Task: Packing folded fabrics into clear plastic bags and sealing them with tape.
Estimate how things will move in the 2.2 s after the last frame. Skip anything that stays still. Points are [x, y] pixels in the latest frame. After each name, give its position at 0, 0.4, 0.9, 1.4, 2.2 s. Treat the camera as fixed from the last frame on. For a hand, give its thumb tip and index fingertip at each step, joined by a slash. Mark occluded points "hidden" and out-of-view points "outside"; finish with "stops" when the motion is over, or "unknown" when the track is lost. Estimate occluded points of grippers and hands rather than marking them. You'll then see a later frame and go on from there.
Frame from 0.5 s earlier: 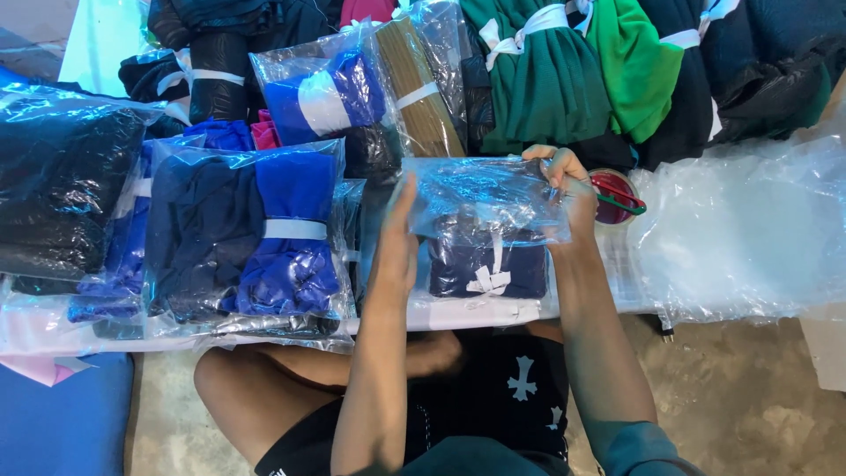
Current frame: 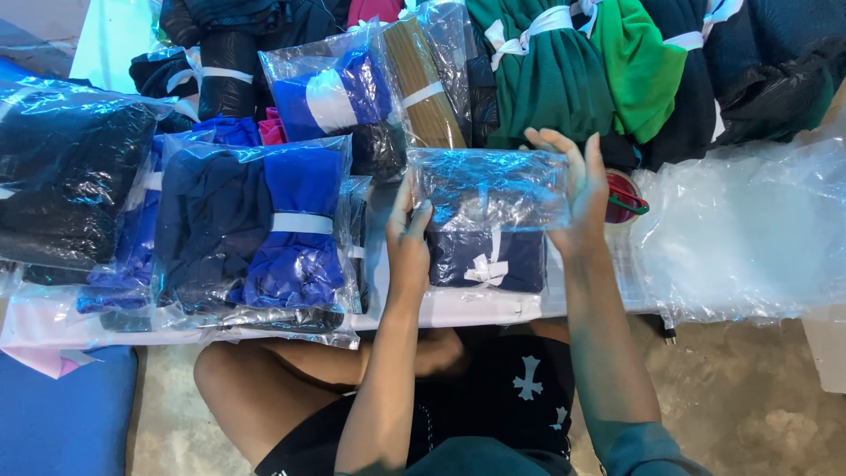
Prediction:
left hand: [432, 195]/[408, 163] [416, 198]/[391, 165] [427, 208]/[438, 192] stops
right hand: [597, 133]/[543, 134] [503, 191]/[536, 156] [509, 191]/[535, 163] [519, 203]/[538, 169] [523, 208]/[538, 172]

